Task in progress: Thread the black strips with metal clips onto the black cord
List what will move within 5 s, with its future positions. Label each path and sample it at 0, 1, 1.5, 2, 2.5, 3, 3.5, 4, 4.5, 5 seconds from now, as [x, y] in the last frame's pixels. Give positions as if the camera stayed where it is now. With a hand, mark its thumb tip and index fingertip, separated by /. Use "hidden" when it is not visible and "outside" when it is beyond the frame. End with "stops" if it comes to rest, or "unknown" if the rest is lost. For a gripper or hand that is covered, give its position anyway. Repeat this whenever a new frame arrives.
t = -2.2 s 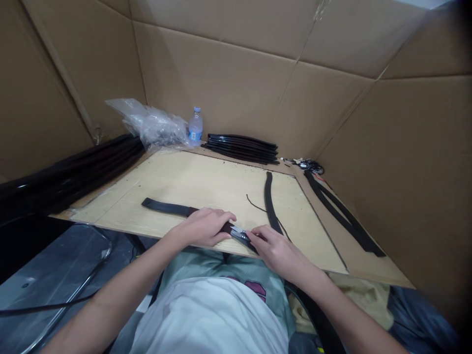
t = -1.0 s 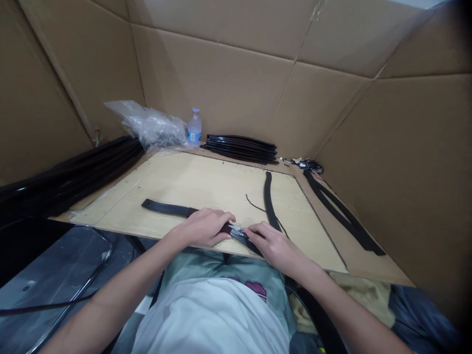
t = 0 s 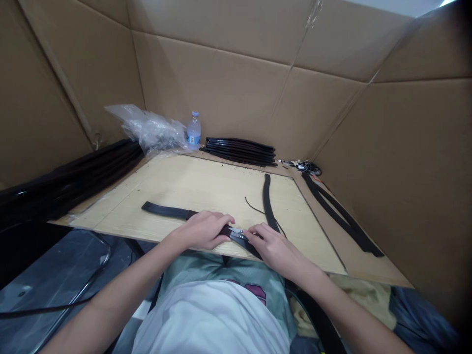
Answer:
black strip with cord-wrapped middle: [223, 230] [223, 230] [222, 227] [227, 209] [229, 216] [229, 217] [231, 220] [239, 228] stops
black thread snips: [244, 235] [299, 230] [307, 227] stops
left hand: [229, 238]/[234, 224] [232, 241]/[237, 228] [234, 238]/[236, 229] [213, 215]/[214, 200] [209, 219]/[209, 208] [210, 222]/[208, 211] [207, 222]/[206, 217] [217, 225]/[215, 221] [212, 228]/[211, 220] [212, 228]/[209, 221]
right hand: [255, 243]/[242, 234] [303, 231]/[299, 233] [260, 242]/[258, 225] [261, 229]/[255, 217] [264, 233]/[258, 221] [265, 230]/[254, 218] [262, 228]/[255, 221] [267, 240]/[267, 236] [271, 241]/[268, 233] [271, 236]/[270, 228]

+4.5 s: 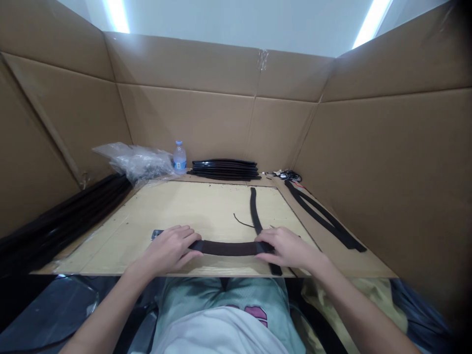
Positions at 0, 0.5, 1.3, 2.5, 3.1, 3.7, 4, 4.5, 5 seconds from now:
black strip with cord-wrapped middle: [227, 249] [228, 246] [215, 211] [34, 210] hidden hidden hidden hidden hidden
black strip with metal clips: [257, 225] [257, 225] [257, 225] [257, 225] [257, 225] [260, 231] [257, 233] [253, 191] [262, 196]
thin black cord: [249, 225] [249, 225] [249, 225] [249, 225] [249, 225] [274, 246] [271, 245] [242, 245] [202, 251]
left hand: [201, 251]/[200, 243] [201, 251]/[199, 244] [194, 221]/[192, 215] [49, 211]/[27, 219] [182, 217]/[183, 212] [240, 220]/[241, 223] [237, 217]/[239, 218] [206, 188]/[206, 189] [164, 190]/[162, 190]
right hand: [259, 255]/[256, 246] [260, 249]/[257, 241] [281, 213]/[284, 202] [279, 228]/[279, 229] [280, 233]/[278, 230] [264, 223]/[253, 220] [253, 219]/[251, 221] [255, 194]/[250, 193] [239, 202]/[240, 199]

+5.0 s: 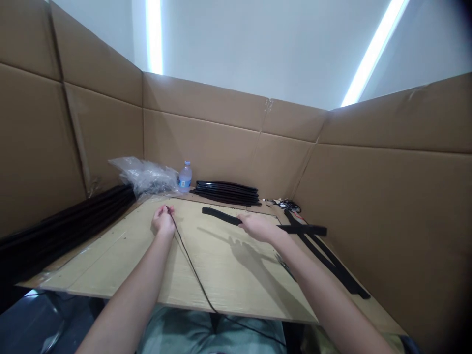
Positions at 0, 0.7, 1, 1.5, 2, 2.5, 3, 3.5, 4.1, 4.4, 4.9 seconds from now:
black strip with metal clips: [265, 225] [253, 231] [249, 227] [249, 236] [250, 240] [248, 239] [247, 239] [246, 235] stops
thin black cord: [197, 278] [200, 279] [216, 284] [238, 269] [236, 275] [235, 271] [235, 275] [239, 283] [240, 276] stops
left hand: [167, 207]/[165, 206] [175, 205]/[172, 204] [193, 202]/[191, 202] [207, 212]/[203, 210] [209, 214]/[205, 210] [210, 213]/[206, 209] [215, 219]/[211, 216] [223, 230]/[221, 230] stops
right hand: [240, 228]/[241, 225] [229, 234]/[232, 226] [231, 224]/[230, 221] [232, 232]/[227, 224] [232, 234]/[227, 227] [228, 234]/[227, 230] [228, 234]/[229, 231] [230, 235]/[229, 230] [230, 232]/[231, 229] [230, 231]/[230, 229] [225, 233]/[230, 229]

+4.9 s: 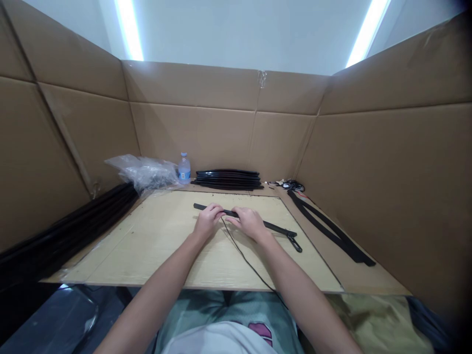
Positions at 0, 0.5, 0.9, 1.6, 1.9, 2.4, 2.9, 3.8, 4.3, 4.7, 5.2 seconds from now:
thin black cord: [246, 259] [247, 260] [245, 266] [245, 262] [245, 263] [246, 264] [246, 263] [245, 263] [246, 264] [243, 267] [230, 264]
left hand: [224, 213]/[225, 212] [222, 213]/[223, 210] [223, 214]/[224, 211] [224, 218]/[226, 217] [224, 220]/[225, 218] [225, 221]/[226, 219] [225, 222]/[226, 219] [225, 223]/[227, 220] [224, 223]/[227, 220] [217, 218]/[224, 215] [201, 201]/[205, 203]
right hand: [228, 219]/[232, 214] [233, 214]/[235, 213] [233, 215]/[235, 215] [230, 219]/[234, 217] [230, 220]/[234, 218] [232, 223]/[234, 219] [227, 224]/[233, 220] [228, 224]/[232, 221] [229, 222]/[232, 221] [231, 218]/[235, 219] [237, 215]/[239, 215]

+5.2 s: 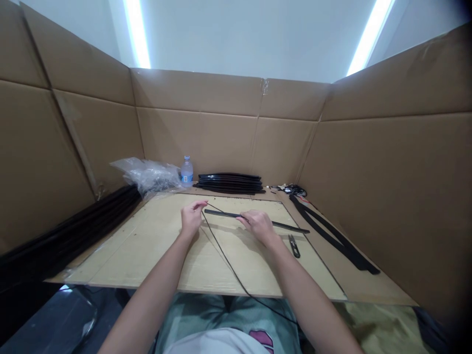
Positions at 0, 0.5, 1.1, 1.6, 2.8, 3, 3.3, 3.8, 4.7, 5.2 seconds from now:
black strip with metal clips: [255, 219] [249, 218] [249, 218] [254, 220] [248, 225] [248, 224] [249, 224] [259, 232] [241, 299] [247, 290]
thin black cord: [232, 268] [246, 270] [244, 272] [238, 274] [236, 274] [235, 272] [234, 270] [211, 266] [239, 287] [248, 287]
left hand: [204, 204]/[207, 206] [232, 226]/[231, 225] [231, 218]/[231, 222] [225, 223]/[228, 226] [223, 218]/[223, 221] [223, 217]/[224, 221] [222, 217]/[223, 220] [201, 218]/[200, 224] [234, 283]/[238, 286] [240, 283]/[243, 291]
right hand: [239, 219]/[241, 219] [235, 219]/[235, 219] [234, 218]/[234, 217] [235, 219]/[238, 220] [229, 227]/[231, 225] [230, 226]/[227, 221] [233, 227]/[225, 222] [249, 235]/[242, 231] [259, 302]/[245, 299] [260, 297]/[253, 283]

